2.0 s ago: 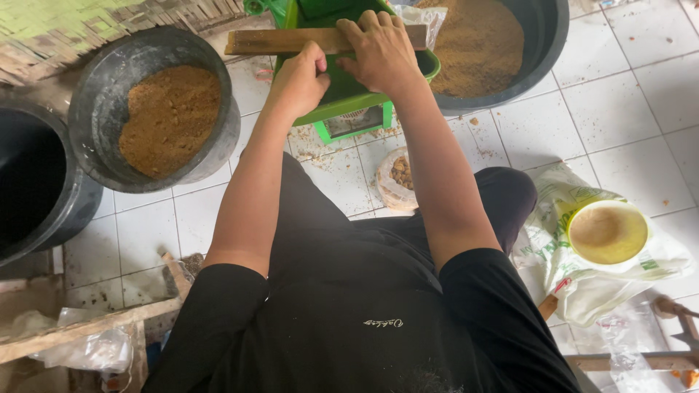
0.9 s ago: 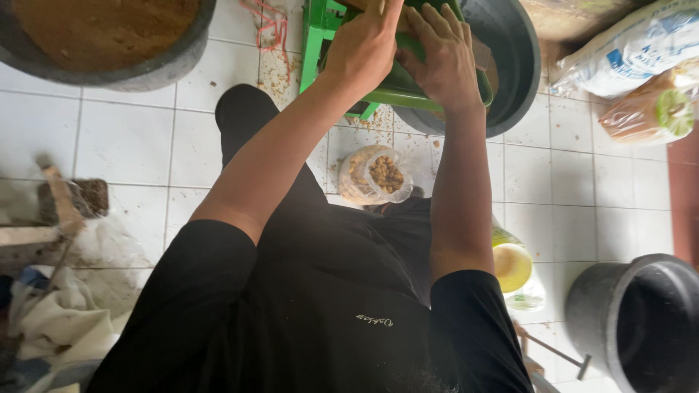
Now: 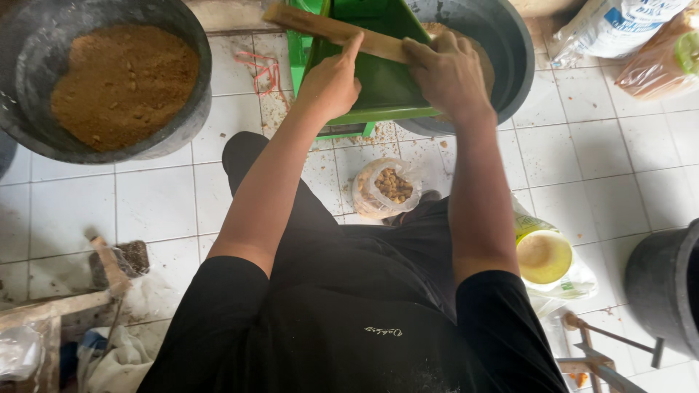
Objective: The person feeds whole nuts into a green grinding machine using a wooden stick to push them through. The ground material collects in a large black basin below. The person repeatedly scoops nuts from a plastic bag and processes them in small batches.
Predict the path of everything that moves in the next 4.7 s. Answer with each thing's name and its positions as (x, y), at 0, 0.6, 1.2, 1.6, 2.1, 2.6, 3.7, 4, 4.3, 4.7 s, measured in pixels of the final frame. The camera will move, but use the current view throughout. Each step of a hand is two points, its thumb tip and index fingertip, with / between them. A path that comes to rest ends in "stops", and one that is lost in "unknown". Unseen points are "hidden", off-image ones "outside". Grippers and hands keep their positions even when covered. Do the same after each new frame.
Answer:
flat wooden stick: (360, 39) (407, 67) (419, 80) (415, 92) (359, 71) (384, 87) (451, 102) (426, 86) (377, 80) (396, 82)
handful of whole nuts: hidden hidden hidden hidden hidden hidden hidden (352, 75) (306, 67) (306, 67)
left hand: (353, 83)/(356, 28) (358, 86)/(373, 62) (349, 89)/(363, 78) (351, 89)/(350, 93) (354, 88)/(351, 88) (358, 91)/(356, 90) (360, 74)/(351, 83) (343, 31)/(345, 15) (273, 312)/(342, 277) outside/(328, 387)
right hand: (411, 68)/(405, 39) (438, 104)/(441, 91) (453, 111)/(466, 104) (449, 119)/(462, 116) (391, 118)/(395, 107) (411, 123)/(413, 113) (494, 144)/(506, 143) (456, 132)/(466, 125) (418, 130)/(429, 119) (431, 123)/(444, 116)

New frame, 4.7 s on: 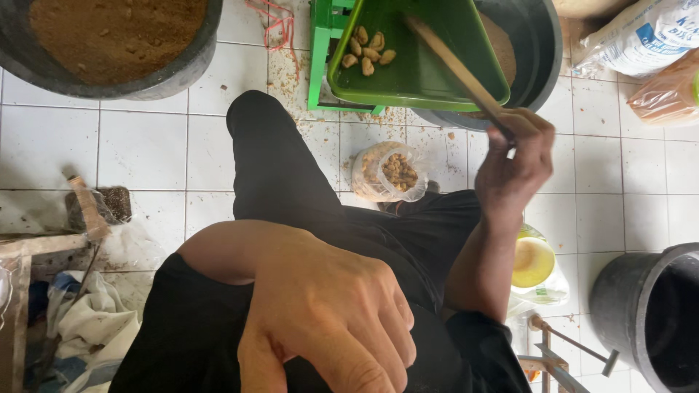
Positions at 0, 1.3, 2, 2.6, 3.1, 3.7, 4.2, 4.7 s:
flat wooden stick: (461, 74) (456, 80) (489, 85) (480, 72) (470, 83) (477, 54) (514, 57) (486, 55)
handful of whole nuts: (368, 50) (368, 50) (368, 50) (368, 50) (374, 36) (400, 33) (407, 13) outside
left hand: outside (412, 73)/(381, 93) (419, 93)/(400, 64) (370, 108)/(366, 82) (375, 107)/(367, 83) (411, 75)/(408, 55) (394, 59)/(390, 48) (394, 35)/(402, 13)
right hand: (489, 127)/(504, 121) (483, 131)/(494, 122) (530, 142)/(536, 137) (526, 121)/(534, 117) (524, 125)/(533, 120) (509, 102)/(517, 95) (551, 114)/(560, 108) (508, 122)/(516, 109)

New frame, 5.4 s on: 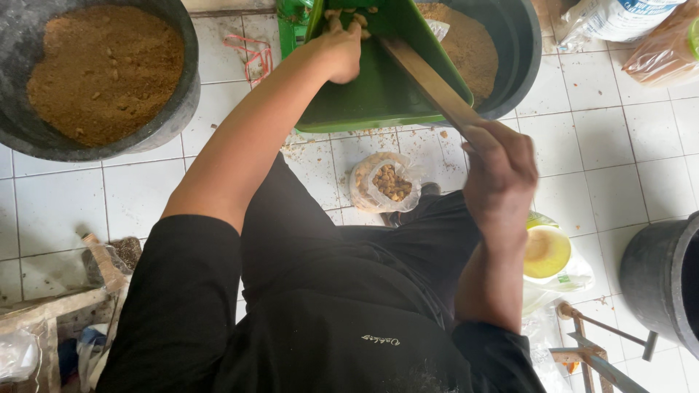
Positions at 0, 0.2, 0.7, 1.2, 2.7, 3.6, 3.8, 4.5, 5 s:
flat wooden stick: (435, 90) (425, 78) (447, 105) (455, 109) (469, 99) (536, 104) (533, 103) (495, 89) (451, 72)
handful of whole nuts: (349, 21) (348, 19) (350, 17) (335, 17) hidden hidden hidden (370, 18) (370, 18)
left hand: (346, 66)/(352, 18) (348, 61)/(352, 25) (361, 50)/(363, 26) (332, 70)/(338, 60) (335, 84)/(339, 83) (336, 33)/(337, 28) (334, 36)/(333, 30) (345, 66)/(345, 62) (354, 87)/(350, 81)
right hand: (470, 142)/(472, 130) (458, 135)/(460, 122) (495, 165)/(501, 157) (497, 169)/(505, 162) (544, 169)/(526, 168) (513, 182)/(502, 175) (516, 178)/(504, 171) (506, 169)/(495, 163) (531, 145)/(527, 133)

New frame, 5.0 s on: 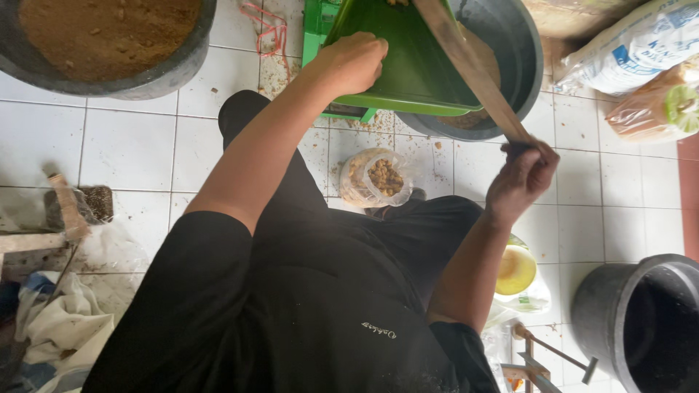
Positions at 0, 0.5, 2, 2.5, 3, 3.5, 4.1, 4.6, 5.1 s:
flat wooden stick: (472, 70) (419, 21) (422, 17) (409, 30) (400, 29) (399, 21) (403, 28) stops
left hand: (375, 68)/(372, 61) (382, 72)/(381, 66) (401, 62)/(402, 54) (388, 59)/(392, 48) (386, 62)/(388, 49) (385, 61)/(383, 54) (386, 61)/(385, 53) stops
right hand: (533, 154)/(531, 143) (471, 76)/(476, 65) (410, 60)/(438, 20) (424, 49)/(431, 18) (411, 57)/(425, 14) (421, 46)/(430, 8) (408, 56)/(426, 14) (411, 54)/(429, 16) (412, 52)/(431, 16)

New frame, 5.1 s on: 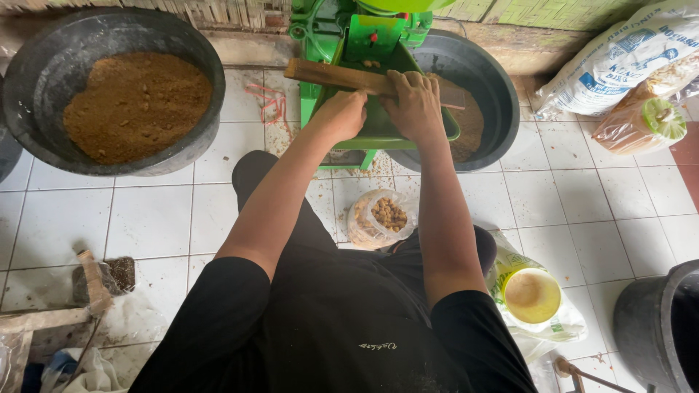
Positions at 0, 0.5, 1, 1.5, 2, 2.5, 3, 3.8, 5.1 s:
flat wooden stick: (374, 83) (373, 85) (375, 83) (375, 83) (403, 71) (404, 73) (371, 71) (410, 115) (409, 108)
left hand: (364, 110)/(363, 103) (362, 111)/(363, 100) (361, 110)/(361, 101) (361, 111)/(361, 102) (362, 108)/(361, 99) (359, 92)/(359, 71) (374, 87)/(367, 89) (383, 102)/(366, 126) (382, 122)/(366, 124)
right hand: (381, 99)/(391, 69) (381, 100)/(392, 70) (383, 99)/(396, 69) (385, 102)/(399, 70) (404, 83)/(412, 64) (410, 82)/(415, 65) (399, 84)/(392, 57) (457, 151)/(473, 146) (432, 132)/(440, 133)

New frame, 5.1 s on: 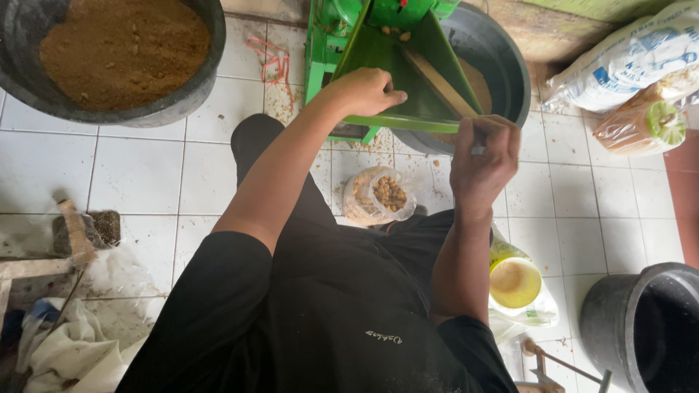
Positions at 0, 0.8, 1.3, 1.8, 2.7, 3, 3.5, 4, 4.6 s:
flat wooden stick: (442, 87) (433, 96) (432, 97) (420, 77) (486, 126) (490, 128) (470, 125) (444, 89) (462, 83)
single brown nut: hidden hidden hidden hidden hidden (397, 66) (405, 33) stops
left hand: (403, 98)/(385, 98) (394, 99)/(385, 98) (389, 99)/(384, 98) (388, 97)/(382, 97) (385, 95)/(383, 88) (397, 89)/(395, 48) (380, 86)/(389, 86) (392, 91)/(390, 80) (394, 93)/(389, 81)
right hand: (463, 117)/(471, 120) (454, 132)/(462, 130) (462, 134)/(471, 133) (435, 119)/(443, 114) (531, 160)/(542, 164) (532, 163)/(541, 171) (506, 160)/(516, 168) (460, 125)/(471, 125) (484, 119)/(496, 127)

